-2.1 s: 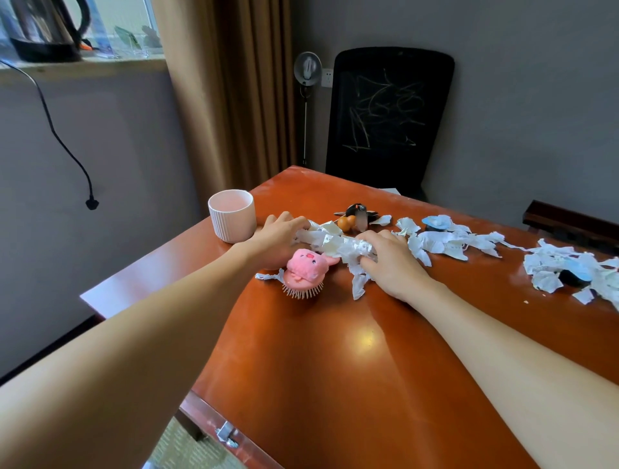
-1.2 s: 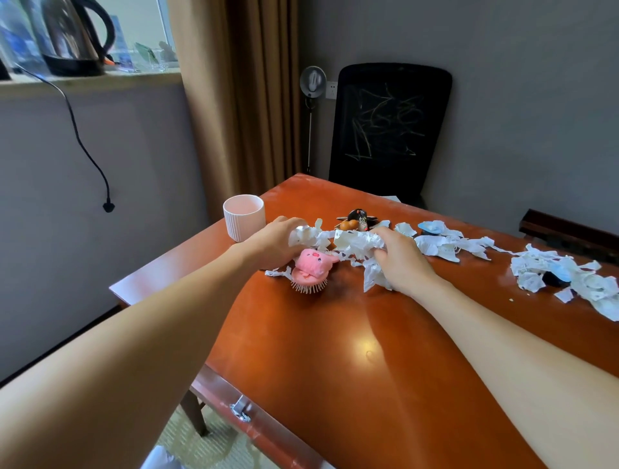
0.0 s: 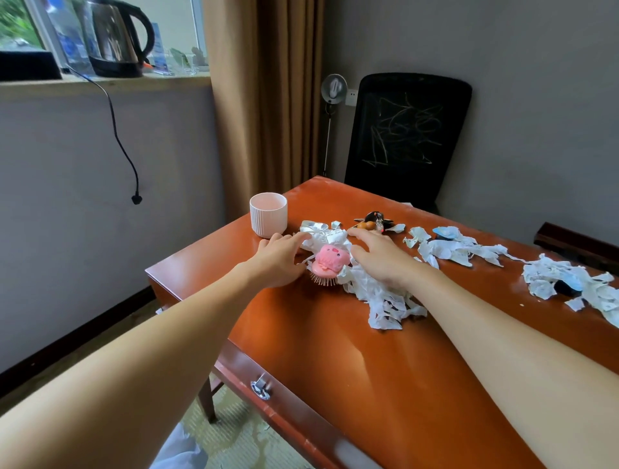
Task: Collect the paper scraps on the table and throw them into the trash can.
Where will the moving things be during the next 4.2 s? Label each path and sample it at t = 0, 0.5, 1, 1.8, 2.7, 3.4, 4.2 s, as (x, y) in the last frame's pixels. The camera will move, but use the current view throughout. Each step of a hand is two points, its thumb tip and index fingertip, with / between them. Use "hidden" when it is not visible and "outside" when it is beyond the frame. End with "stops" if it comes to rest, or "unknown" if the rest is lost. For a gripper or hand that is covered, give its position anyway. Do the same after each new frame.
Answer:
bunch of white paper scraps: (381, 298) (381, 298) (381, 298) (381, 298) (365, 281) stops
left hand: (305, 261)/(310, 233) (301, 250)/(315, 228) (301, 256)/(317, 243) (302, 261)/(316, 251) (308, 275)/(313, 258) (311, 272)/(313, 263) (314, 272)/(316, 261)
right hand: (353, 246)/(344, 228) (353, 240)/(334, 233) (357, 251)/(331, 250) (358, 249)/(339, 244) (354, 296)/(365, 273) (359, 295)/(368, 273) (355, 293)/(369, 259)

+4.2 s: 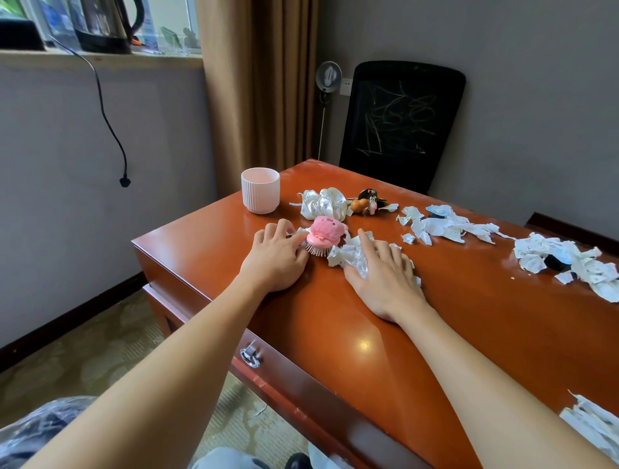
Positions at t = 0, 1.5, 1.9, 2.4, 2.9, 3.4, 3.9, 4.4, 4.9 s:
bunch of white paper scraps: (354, 254) (355, 257) (358, 260) (367, 256) (382, 247) (398, 240) (431, 289) (425, 298) (421, 300)
triangular paper scrap: hidden hidden (339, 261) (342, 279) (342, 279) (342, 279) (351, 295) (354, 298) (358, 302)
left hand: (306, 244)/(308, 234) (302, 244)/(296, 246) (301, 241)/(295, 245) (303, 240)/(298, 238) (294, 235)/(290, 241) (311, 247)/(311, 244) (341, 292)/(354, 271) (348, 290)/(345, 287) (352, 293)/(349, 299)
right hand: (348, 263)/(362, 230) (352, 262)/(361, 230) (361, 262)/(366, 261) (370, 261)/(378, 262) (388, 252)/(393, 257) (389, 253)/(400, 245) (450, 294)/(457, 292) (431, 308)/(443, 302) (424, 312)/(435, 297)

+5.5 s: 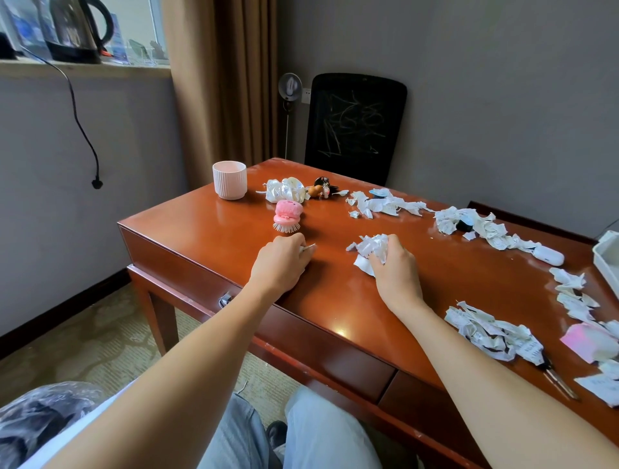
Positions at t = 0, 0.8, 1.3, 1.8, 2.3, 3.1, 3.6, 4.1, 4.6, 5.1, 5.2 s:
bunch of white paper scraps: (371, 251) (317, 229) (192, 229) (25, 274) outside outside outside outside outside outside outside
triangular paper scrap: (307, 249) (255, 235) (128, 245) outside outside outside outside outside hidden hidden hidden
left hand: (314, 245)/(301, 255) (272, 231)/(258, 243) (155, 234)/(139, 255) (19, 276)/outside outside outside outside outside outside outside outside
right hand: (374, 253)/(380, 247) (324, 228)/(330, 226) (210, 226)/(215, 221) (73, 263)/(81, 259) (2, 327)/(13, 325) outside/(1, 402) (15, 417)/(19, 416) (12, 434)/(11, 422) (6, 440)/(22, 414) (9, 439)/(16, 420) (13, 437)/(16, 420)

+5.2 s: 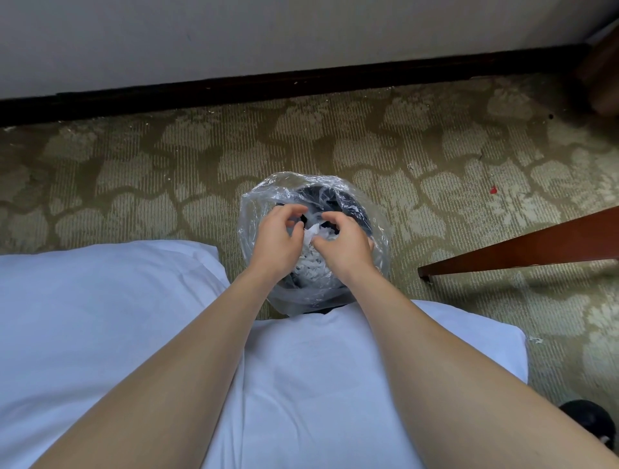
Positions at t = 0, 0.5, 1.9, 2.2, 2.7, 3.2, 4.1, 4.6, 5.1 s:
left hand: (296, 222)/(306, 209) (304, 233)/(312, 219) unknown
right hand: (317, 235)/(322, 213) (335, 250)/(337, 223) unknown

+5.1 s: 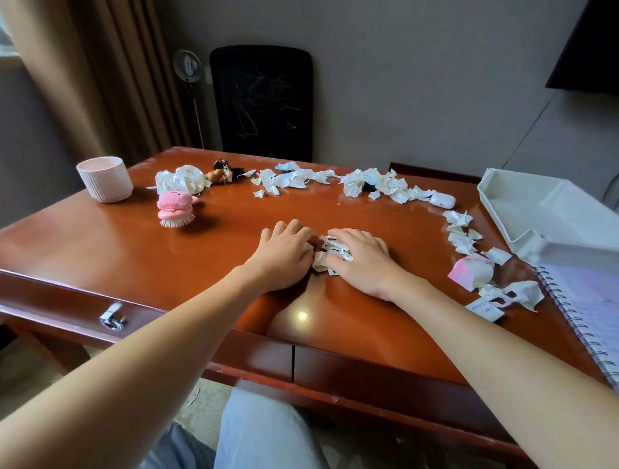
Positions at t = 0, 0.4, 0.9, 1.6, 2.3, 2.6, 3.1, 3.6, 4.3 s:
flat white paper strip: (307, 247) (304, 244) (293, 235) hidden hidden hidden hidden hidden hidden
pile of long paper scraps: (333, 253) (330, 244) (317, 233) (300, 198) (291, 185) (290, 181) (288, 175) stops
small wad of paper scraps: hidden hidden hidden (265, 173) (265, 173) (266, 172) (268, 170) (277, 183) (277, 183)
left hand: (309, 243)/(316, 233) (303, 239)/(312, 230) (292, 229)/(294, 226) (281, 202)/(281, 204) (279, 185)/(282, 185) (280, 186)/(278, 173) stops
right hand: (325, 252)/(327, 230) (325, 245)/(327, 232) (326, 235)/(325, 232) (311, 202)/(310, 200) (300, 192)/(300, 190) (291, 190)/(296, 189) (292, 187)/(300, 186) (291, 192)/(307, 176) (291, 187)/(299, 172)

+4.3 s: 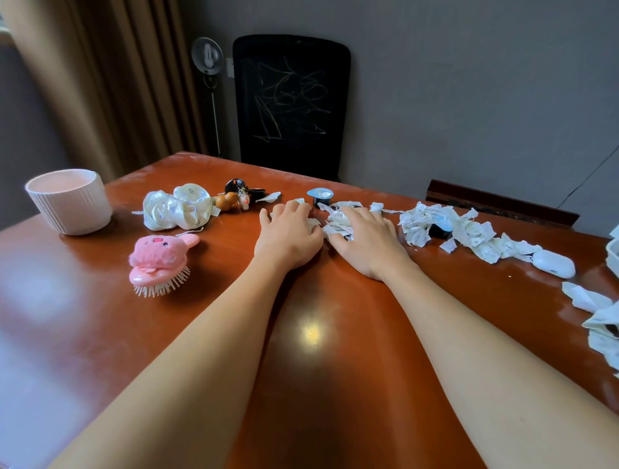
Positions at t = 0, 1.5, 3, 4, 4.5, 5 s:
pile of long paper scraps: (339, 225) (343, 228) (337, 275) (283, 279) (55, 306) outside
cluster of torn white paper: (340, 219) (343, 228) (337, 274) (283, 278) (56, 305) outside
small wad of paper scraps: (312, 221) (308, 227) (263, 297) (218, 317) outside outside
left hand: (315, 223)/(308, 205) (295, 235)/(310, 226) (264, 284)/(265, 277) (210, 314)/(230, 295) outside outside
right hand: (333, 229)/(343, 205) (345, 235)/(353, 220) (335, 262)/(346, 250) (276, 267)/(291, 247) outside/(58, 269) outside

